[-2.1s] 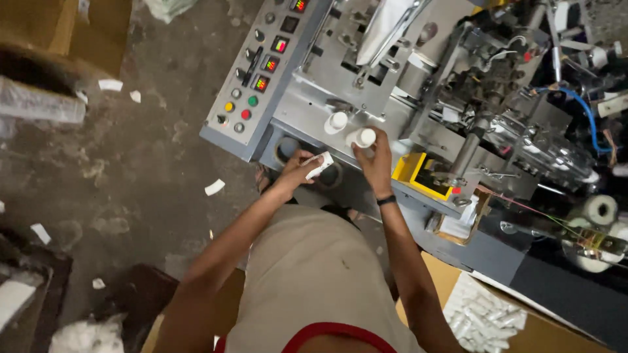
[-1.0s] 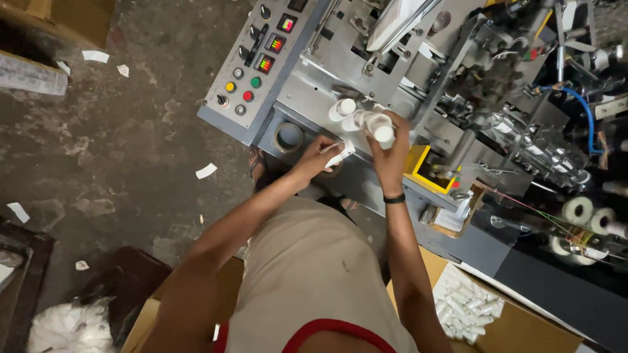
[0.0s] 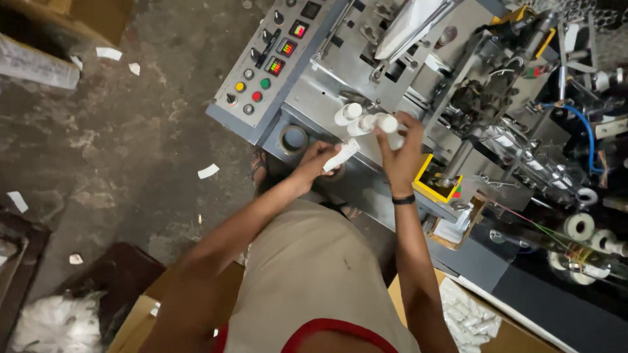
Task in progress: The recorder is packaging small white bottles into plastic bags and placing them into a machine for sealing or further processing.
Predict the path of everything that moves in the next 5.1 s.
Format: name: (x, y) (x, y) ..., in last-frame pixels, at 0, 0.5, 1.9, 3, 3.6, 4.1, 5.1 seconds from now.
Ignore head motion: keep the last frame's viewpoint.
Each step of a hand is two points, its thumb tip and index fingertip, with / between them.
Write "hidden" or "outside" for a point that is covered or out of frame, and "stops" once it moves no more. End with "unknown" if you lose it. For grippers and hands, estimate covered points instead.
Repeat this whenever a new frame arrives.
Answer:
short stack of white paper cups: (341, 156) (350, 179) (382, 190) stops
tall stack of white paper cups: (362, 125) (362, 125) (362, 125) (362, 125) (362, 125) (362, 125) (396, 182)
clear plastic bag: hidden hidden (476, 202) (414, 196) (411, 180) (356, 168) (400, 182)
left hand: (336, 148)/(334, 150) (344, 156)/(351, 168) (361, 198)/(351, 195) (406, 179)/(401, 178) (406, 178)/(398, 175) (345, 174)/(347, 176) (353, 171)/(364, 156)
right hand: (376, 131)/(396, 117) (350, 187)/(356, 171) (471, 207)/(475, 209) (418, 205)/(439, 193) (405, 186)/(414, 180) (343, 185)/(347, 186) (354, 183)/(356, 174)

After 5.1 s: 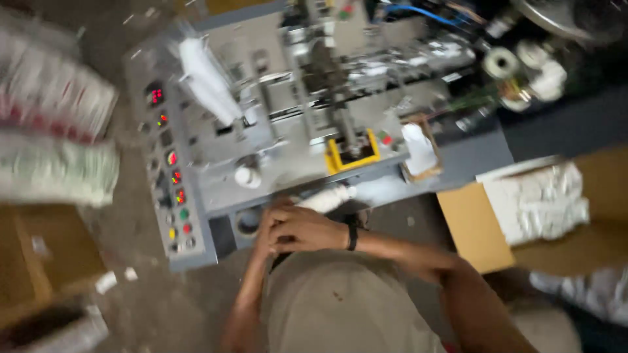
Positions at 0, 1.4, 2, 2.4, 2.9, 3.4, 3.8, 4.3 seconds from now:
short stack of white paper cups: (353, 194) (353, 194) (353, 194) (353, 194) (353, 194) (352, 201) (352, 201) (346, 211)
left hand: (293, 223)/(291, 205) (331, 236)/(327, 223) (325, 238)/(320, 233) (331, 235)/(326, 222) (313, 251)/(310, 240) (315, 250)/(310, 238) (312, 250)/(307, 237) (310, 248)/(304, 237)
right hand: (278, 246)/(274, 238) (516, 111)/(531, 102) (545, 55)/(590, 53) unknown

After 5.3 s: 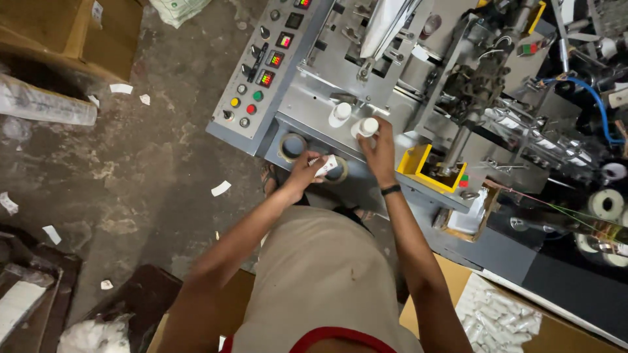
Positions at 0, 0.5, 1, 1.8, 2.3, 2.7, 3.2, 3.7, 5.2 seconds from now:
short stack of white paper cups: (325, 165) (332, 155) (369, 176) (388, 187) stops
tall stack of white paper cups: (365, 128) (356, 119) (355, 121) (355, 121) (355, 121) (355, 121) (355, 121) (355, 121) (353, 148)
clear plastic bag: hidden hidden hidden hidden (482, 190) (516, 213) (410, 174) (382, 166) (358, 147)
left hand: (325, 159)/(320, 158) (329, 152)/(326, 150) (351, 170)/(349, 180) (357, 198)/(352, 192) (364, 205)/(358, 198) (378, 204)/(375, 196) (381, 138)/(383, 143) (368, 178)/(362, 177) (330, 175)/(336, 156)
right hand: (359, 135)/(374, 118) (349, 124)/(361, 107) (368, 180)/(373, 169) (448, 217)/(451, 212) (470, 195)/(477, 193) (505, 214)/(515, 219) (444, 199)/(457, 200) (372, 193)/(379, 186) (354, 173)/(356, 168)

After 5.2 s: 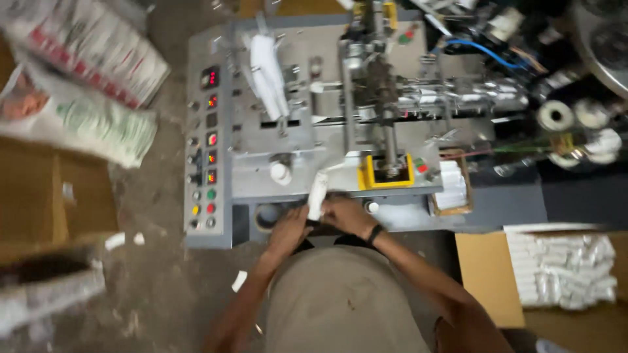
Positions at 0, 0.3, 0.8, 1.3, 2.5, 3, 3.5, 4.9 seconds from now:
tall stack of white paper cups: (317, 195) (345, 205) (319, 231) hidden hidden hidden hidden hidden
clear plastic bag: (318, 193) (350, 206) (333, 230) hidden hidden hidden hidden hidden
tall stack of white paper cups: hidden hidden hidden hidden hidden (382, 219) hidden (306, 172)
left hand: (310, 229)/(307, 210) (307, 215)/(309, 201) (330, 200)/(333, 197) (348, 230)/(347, 222) (351, 239)/(346, 228) (335, 250)/(331, 240) (329, 249)/(326, 240) (279, 295)/(270, 264)
right hand: (325, 217)/(326, 212) (307, 238)/(305, 230) (340, 211)/(340, 200) (491, 220)/(499, 215) unknown

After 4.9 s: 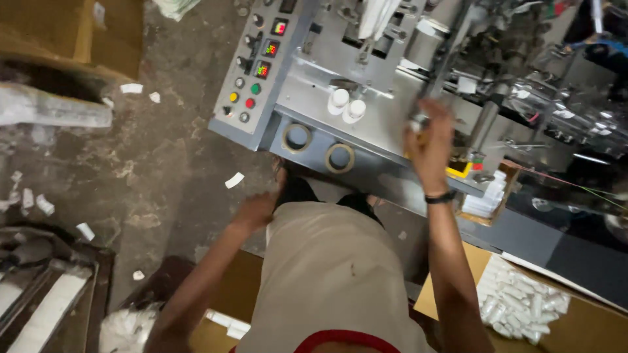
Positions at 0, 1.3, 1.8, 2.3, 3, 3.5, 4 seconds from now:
short stack of white paper cups: hidden hidden hidden hidden hidden (379, 150) (422, 177)
tall stack of white paper cups: (354, 111) (354, 111) (354, 111) (370, 106) (367, 101) stops
left hand: (276, 218)/(280, 186) (356, 155)/(401, 119) (298, 221)/(321, 170) (291, 258)/(301, 201) (284, 250)/(299, 194) (285, 250)/(303, 195) (299, 229)/(318, 182)
right hand: (407, 127)/(419, 103) outside outside (363, 118)/(374, 82) (356, 107)/(371, 72) (375, 159)/(382, 143) (435, 187)/(440, 182)

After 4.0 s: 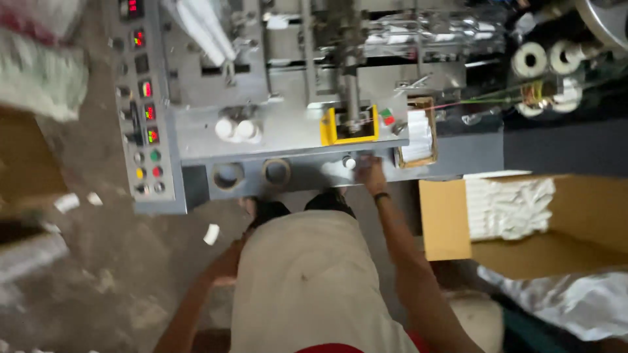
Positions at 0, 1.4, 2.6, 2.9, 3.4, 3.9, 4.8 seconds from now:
tall stack of white paper cups: (248, 130) (248, 130) (248, 130) (248, 130) (248, 130) (248, 130) (314, 186)
clear plastic bag: hidden (344, 208) (299, 159) (275, 176) (262, 180) (254, 176) (312, 187)
left hand: (251, 281)/(249, 227) (319, 207)/(305, 165) (311, 198)/(308, 188) (293, 187)/(289, 191) (258, 179)/(247, 179) (266, 195)/(268, 191) (272, 196)/(270, 181)
right hand: (364, 164)/(366, 158) (334, 189)/(330, 184) (300, 141)/(309, 138) (294, 190)/(295, 176) (271, 201)/(276, 197) (268, 205)/(267, 198) (248, 229)/(247, 218)

